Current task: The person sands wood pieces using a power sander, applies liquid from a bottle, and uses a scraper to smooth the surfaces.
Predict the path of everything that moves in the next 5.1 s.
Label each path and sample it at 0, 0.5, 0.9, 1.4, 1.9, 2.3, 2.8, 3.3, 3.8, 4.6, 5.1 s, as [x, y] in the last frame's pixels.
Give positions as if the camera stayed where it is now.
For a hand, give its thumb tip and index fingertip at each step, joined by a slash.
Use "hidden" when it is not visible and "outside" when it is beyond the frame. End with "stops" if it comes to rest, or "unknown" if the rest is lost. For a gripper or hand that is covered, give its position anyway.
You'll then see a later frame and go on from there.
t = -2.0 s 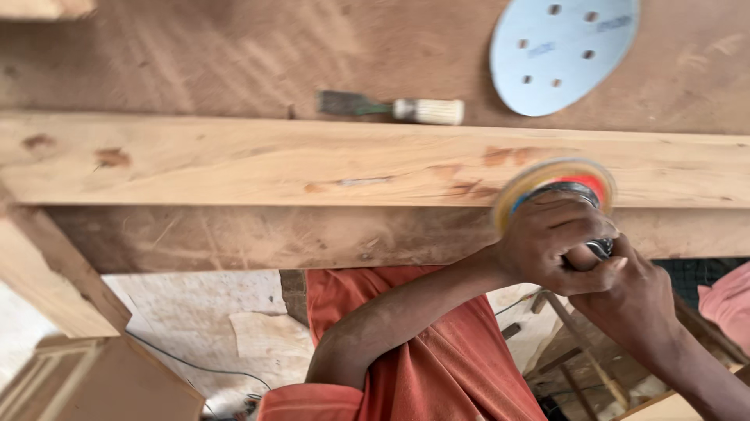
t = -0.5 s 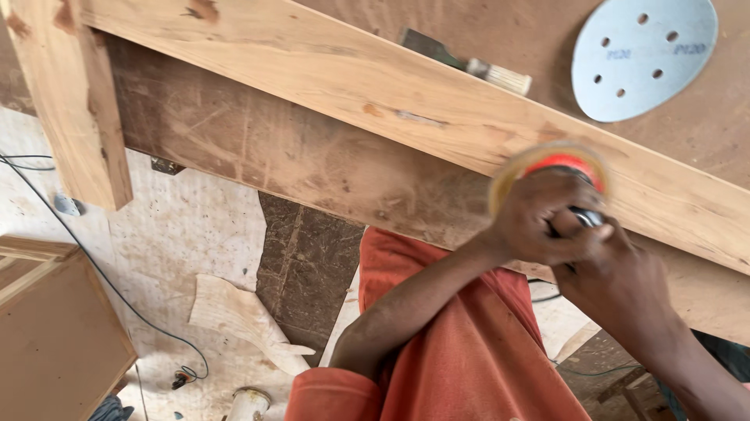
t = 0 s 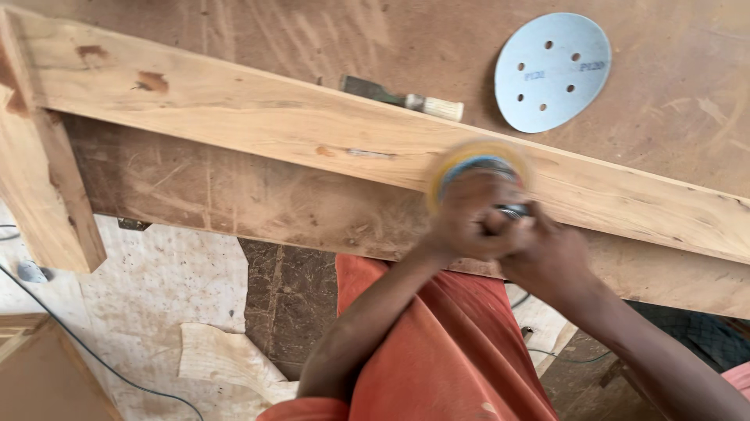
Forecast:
power sander with yellow disc: [482, 185] [595, 168] [582, 156] [553, 160] [493, 146] [584, 179] [489, 143] [578, 149] [626, 158] [350, 117] [569, 182]
left hand: [519, 217]/[517, 202] [666, 194]/[652, 185] [651, 179]/[635, 170] [617, 188]/[601, 178] [533, 171]/[529, 161] [661, 217]/[653, 185] [523, 171]/[522, 154] [638, 173]/[629, 165] [702, 180]/[686, 167] [369, 140]/[364, 128] [629, 211]/[623, 202]
right hand: [507, 235]/[495, 216] [602, 228]/[617, 208] [593, 217]/[604, 189] [577, 224]/[582, 203] [520, 205]/[507, 190] [597, 250]/[610, 224] [519, 221]/[503, 192] [594, 223]/[593, 206] [633, 238]/[634, 199] [395, 176]/[376, 155] [587, 247]/[591, 230]

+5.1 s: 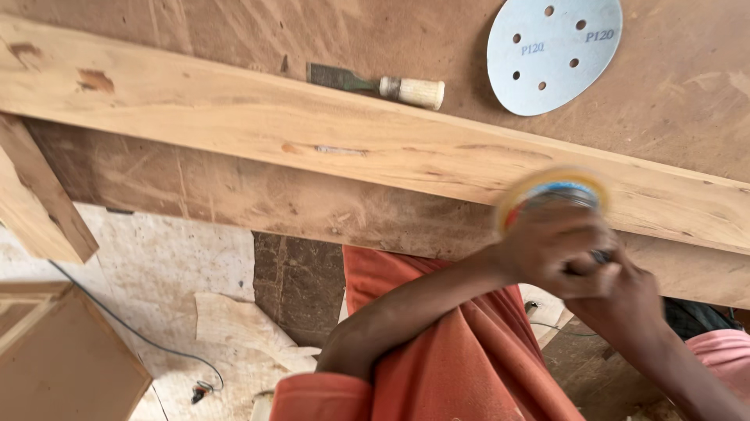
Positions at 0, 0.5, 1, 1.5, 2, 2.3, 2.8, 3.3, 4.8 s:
power sander with yellow disc: [557, 214] [511, 209] [497, 216] [526, 214] [518, 215] [380, 186] [187, 158] [367, 181] [364, 163]
left hand: [610, 268]/[605, 254] [545, 264]/[542, 244] [539, 264]/[533, 246] [571, 271]/[564, 259] [554, 270]/[545, 255] [387, 230]/[369, 223] [178, 200]/[162, 180] [375, 225]/[368, 208] [362, 196]/[350, 179]
right hand: [568, 276]/[575, 260] [529, 284]/[531, 259] [515, 270]/[513, 254] [548, 273]/[554, 264] [540, 278]/[547, 257] [427, 251]/[420, 228] [253, 217]/[235, 197] [411, 240]/[406, 219] [411, 222]/[408, 198]

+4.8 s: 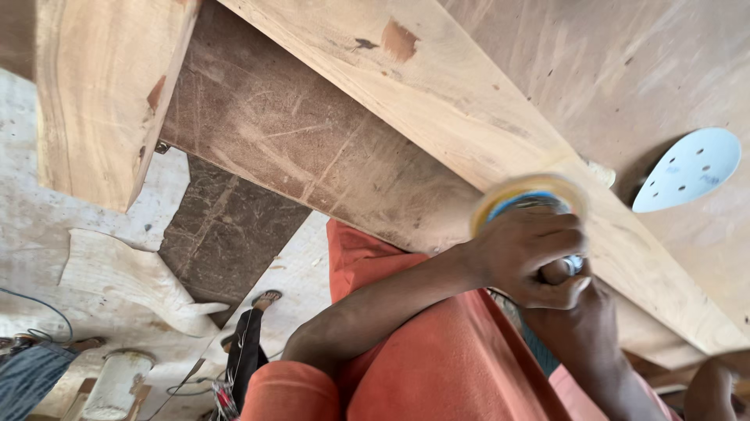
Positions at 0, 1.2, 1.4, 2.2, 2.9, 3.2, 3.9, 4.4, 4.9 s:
power sander with yellow disc: [534, 222] [696, 323] [692, 305] [573, 193] [590, 252] [635, 323] [592, 270] [654, 336] [638, 316]
left hand: [587, 273]/[575, 252] outside outside [645, 248]/[633, 238] [649, 318]/[640, 303] [690, 391]/[684, 368] [615, 326]/[633, 317] [703, 403]/[698, 384] [664, 384]/[683, 359]
right hand: [529, 278]/[546, 261] [661, 364]/[685, 356] [659, 350]/[687, 341] [566, 255]/[584, 231] [569, 294]/[590, 285] [601, 358]/[626, 351] [558, 329]/[563, 310] [619, 374]/[633, 361] [607, 358]/[594, 337]

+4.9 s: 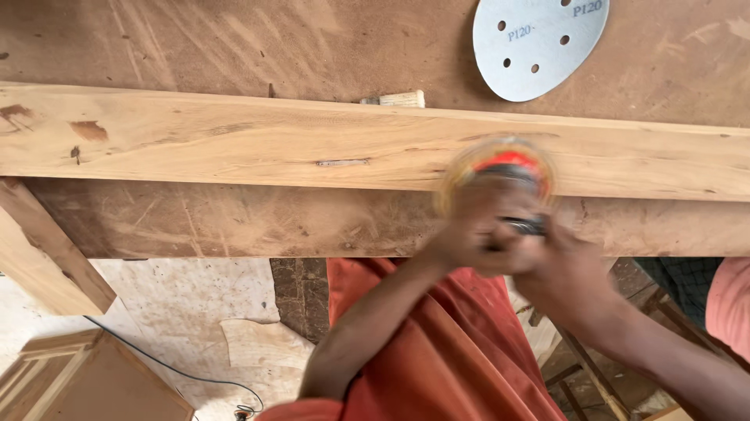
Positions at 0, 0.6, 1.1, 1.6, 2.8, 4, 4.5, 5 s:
power sander with yellow disc: [504, 187] [582, 180] [716, 194] [486, 168] [325, 230] [216, 213] [53, 228] [132, 228]
left hand: [527, 250]/[532, 213] [627, 227]/[620, 212] outside [511, 207]/[495, 202] [334, 275]/[329, 264] [214, 255]/[207, 245] [39, 257]/[42, 238] [137, 287]/[111, 251]
right hand: [529, 246]/[503, 230] [587, 246]/[572, 230] [712, 269]/[726, 239] [531, 239]/[529, 203] [374, 276]/[354, 243] [292, 248]/[258, 216] [155, 246]/[109, 213] [214, 244]/[175, 220]

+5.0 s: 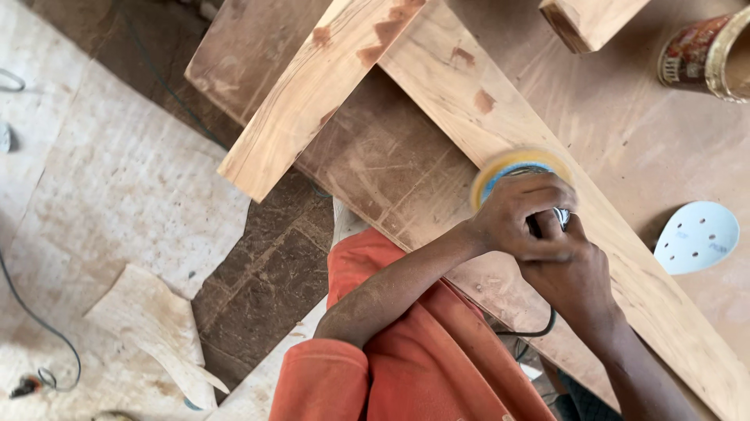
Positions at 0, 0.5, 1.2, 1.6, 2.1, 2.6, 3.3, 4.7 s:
power sander with yellow disc: [525, 192] [541, 126] [531, 129] [506, 84] [494, 95] [495, 52] [570, 164] [602, 174]
left hand: [583, 248]/[568, 209] [602, 142]/[582, 138] [585, 152]/[568, 140] [563, 91]/[546, 91] [546, 101]/[536, 96] [554, 42]/[536, 40] [638, 200]/[615, 182] [668, 207]/[652, 191]
right hand: [526, 240]/[537, 209] [542, 188]/[566, 154] [523, 190]/[538, 175] [505, 155]/[529, 134] [501, 161]/[525, 119] [516, 130]/[535, 108] [569, 229]/[592, 194] [588, 237]/[604, 216]

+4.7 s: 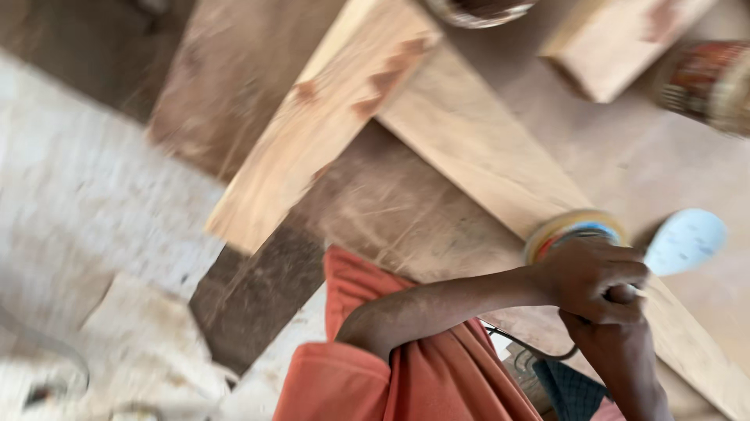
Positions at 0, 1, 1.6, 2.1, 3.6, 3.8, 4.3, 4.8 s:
power sander with yellow disc: [579, 251] [410, 155] [422, 157] [524, 254] [541, 292] [557, 332] [484, 227] [471, 180]
left hand: [635, 307]/[623, 284] [453, 174]/[447, 164] [480, 186]/[478, 167] [579, 310]/[557, 291] [569, 349]/[569, 333] [587, 396]/[581, 377] [496, 268]/[501, 261] [476, 212]/[478, 200]
right hand: [561, 305]/[578, 288] [420, 223]/[440, 175] [429, 226]/[440, 189] [513, 307]/[540, 276] [513, 326]/[524, 319] [530, 362]/[550, 360] [455, 282]/[466, 266] [436, 232]/[443, 201]

